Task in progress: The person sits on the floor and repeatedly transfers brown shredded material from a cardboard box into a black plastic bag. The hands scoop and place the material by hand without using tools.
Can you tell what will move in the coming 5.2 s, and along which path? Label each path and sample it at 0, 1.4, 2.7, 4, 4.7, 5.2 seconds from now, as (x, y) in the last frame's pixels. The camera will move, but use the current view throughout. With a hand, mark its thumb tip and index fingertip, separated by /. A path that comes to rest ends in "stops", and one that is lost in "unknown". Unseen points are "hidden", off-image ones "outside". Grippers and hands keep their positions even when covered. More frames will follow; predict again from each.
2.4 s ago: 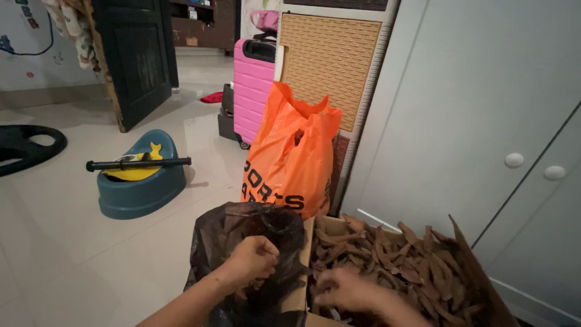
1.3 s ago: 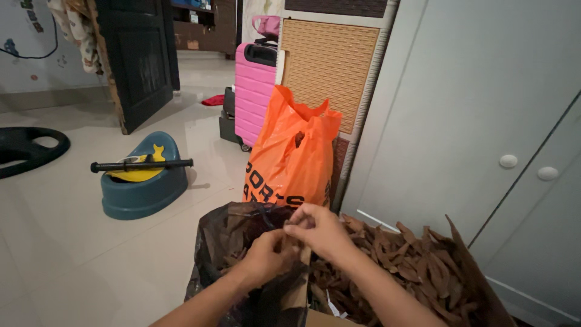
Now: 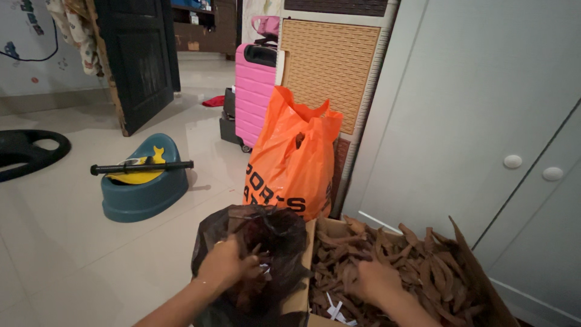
bunch of white paper strips: (337, 312) (337, 312) (337, 312) (313, 314) (310, 253) (286, 245)
left hand: (255, 259)/(236, 246) (256, 270)/(239, 244) (240, 257)/(230, 232) (279, 258)/(280, 248) (318, 253)/(312, 240) (292, 251)/(297, 254)
right hand: (354, 286)/(364, 283) (336, 315)/(345, 307) (358, 311)/(358, 304) (324, 316)/(322, 315) (308, 238)/(309, 235) (291, 240)/(285, 239)

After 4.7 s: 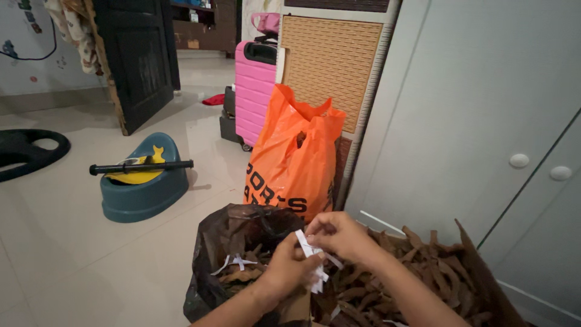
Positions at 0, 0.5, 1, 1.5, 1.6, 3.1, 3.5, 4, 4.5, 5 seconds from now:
bunch of white paper strips: (312, 259) (287, 251) (243, 256) (223, 263) (223, 263) (223, 263) hidden hidden hidden hidden
brown scrap piece: hidden hidden hidden (322, 247) (315, 243) (313, 246) (253, 240) hidden hidden hidden
left hand: (320, 257)/(314, 243) (294, 255)/(299, 258) (243, 263)/(233, 241) (283, 260)/(281, 238) (296, 261)/(290, 235) (313, 270)/(303, 246) (268, 252)/(255, 257) (282, 252)/(278, 253) (252, 242)/(250, 247) (265, 246)/(264, 241)
right hand: (310, 241)/(310, 238) (292, 244)/(286, 242) (353, 282)/(351, 279) (330, 261)/(329, 240) (318, 253)/(320, 233) (314, 256)/(324, 254) (344, 276)/(346, 265) (338, 237)/(343, 247) (334, 276)/(333, 275) (336, 273)/(336, 261)

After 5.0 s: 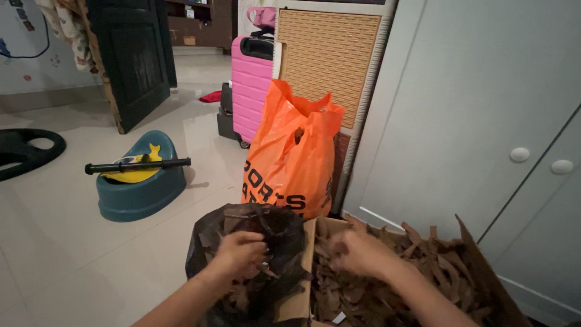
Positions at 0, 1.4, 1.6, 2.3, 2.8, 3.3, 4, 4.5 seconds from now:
brown scrap with white paper strip: hidden (311, 263) (293, 250) hidden hidden hidden hidden hidden
thin brown strip: hidden hidden hidden (323, 261) (248, 252) hidden hidden hidden
left hand: (264, 244)/(264, 239) (320, 263)/(313, 240) (299, 246)/(290, 232) (293, 260)/(289, 233) (249, 255)/(237, 236) (314, 267)/(311, 253) (241, 253)/(223, 254) (264, 259)/(259, 250)
right hand: (337, 270)/(336, 258) (305, 243)/(303, 241) (315, 239)/(313, 237) (347, 265)/(350, 260) (370, 280)/(375, 272) (315, 249)/(316, 245) (388, 287)/(389, 283) (377, 293)/(379, 274)

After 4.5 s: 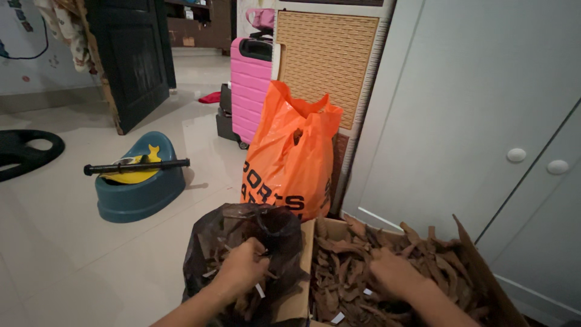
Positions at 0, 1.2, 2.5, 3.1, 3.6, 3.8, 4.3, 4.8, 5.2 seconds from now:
curved brown strip: hidden hidden hidden (262, 239) (240, 246) hidden hidden hidden hidden
long brown strip: hidden hidden hidden hidden hidden hidden hidden (329, 235) (266, 231)
left hand: (265, 260)/(260, 251) (243, 250)/(223, 242) (248, 260)/(209, 247) (276, 258)/(266, 258) (251, 252)/(234, 234) (289, 249)/(275, 226) (239, 249)/(217, 235) (283, 255)/(270, 233) (276, 252)/(265, 250)
right hand: (377, 294)/(380, 275) (396, 286)/(392, 281) (335, 287)/(332, 286) (312, 246)/(312, 249) (339, 238)/(338, 232) (310, 220)/(305, 217) (359, 286)/(341, 271) (324, 243)/(326, 234) (320, 241)/(320, 238)

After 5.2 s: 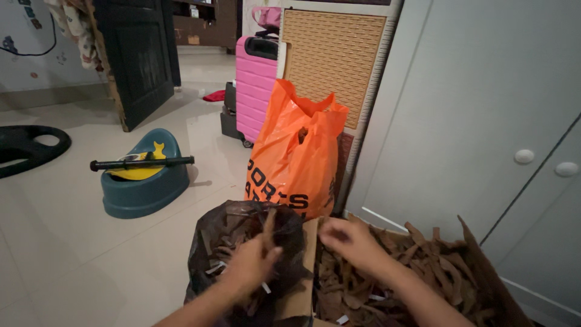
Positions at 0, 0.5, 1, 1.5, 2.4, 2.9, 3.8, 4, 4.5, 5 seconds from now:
wide brown scrap piece: hidden (345, 255) (292, 241) (254, 236) (252, 231) hidden hidden hidden hidden hidden
brown scrap piece: hidden hidden hidden hidden (295, 237) (247, 236) hidden hidden hidden hidden
folded white paper strip: hidden hidden hidden hidden hidden hidden (319, 302) (315, 297) (320, 265) (245, 246)
left hand: (279, 250)/(268, 248) (257, 245)/(250, 229) (278, 232)/(280, 240) (243, 235)/(232, 230) (306, 250)/(304, 249) (245, 237)/(230, 228) (273, 237)/(268, 231) (241, 237)/(225, 223) (311, 264)/(303, 240) (243, 236)/(223, 218)
right hand: (323, 240)/(324, 237) (351, 268)/(347, 248) (318, 256)/(319, 228) (379, 306)/(379, 298) (312, 243)/(319, 237) outside/(358, 323) (319, 260)/(322, 256) (318, 312)/(318, 293) (325, 249)/(326, 248) (344, 311)/(351, 301)

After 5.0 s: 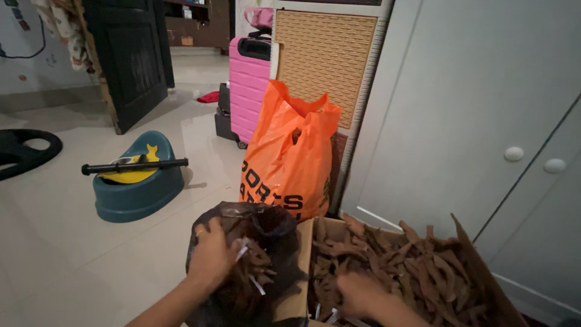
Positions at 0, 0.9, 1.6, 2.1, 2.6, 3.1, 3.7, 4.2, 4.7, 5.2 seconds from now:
left hand: (239, 240)/(219, 222) (320, 266)/(314, 258) (235, 236)/(222, 221) (293, 251)/(294, 248) (243, 241)/(230, 232) (252, 241)/(243, 233) (320, 251)/(317, 240) (254, 243)/(236, 231) (312, 252)/(299, 241) (235, 242)/(219, 229)
right hand: (342, 313)/(349, 303) (304, 252)/(308, 250) (359, 274)/(349, 263) (299, 241)/(294, 230) (415, 269)/(430, 259) (384, 273)/(388, 265) (311, 231)/(311, 238) (365, 280)/(364, 271) (308, 230)/(306, 221) (382, 314)/(379, 303)

